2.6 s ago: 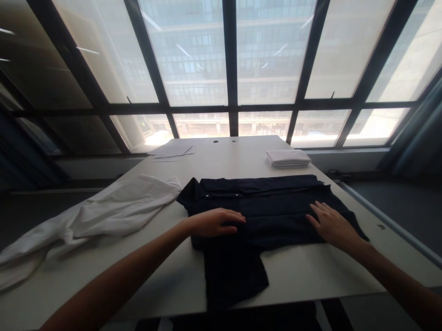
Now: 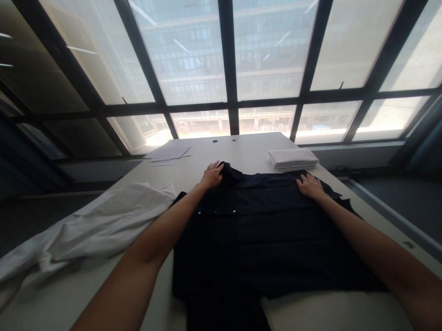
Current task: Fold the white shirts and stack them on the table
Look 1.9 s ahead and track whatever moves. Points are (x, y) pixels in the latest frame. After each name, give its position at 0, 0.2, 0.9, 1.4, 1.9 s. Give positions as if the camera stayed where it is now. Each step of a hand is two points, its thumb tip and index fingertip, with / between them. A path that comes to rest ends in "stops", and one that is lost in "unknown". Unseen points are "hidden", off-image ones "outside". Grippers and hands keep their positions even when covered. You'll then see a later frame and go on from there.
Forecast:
left hand: (221, 176)/(225, 166) (226, 177)/(229, 166) (232, 174)/(240, 162) (230, 172)/(227, 167) (224, 164)/(223, 166)
right hand: (297, 179)/(301, 175) (297, 179)/(301, 175) (298, 180)/(301, 175) (258, 179)/(256, 178) (234, 178)/(235, 169)

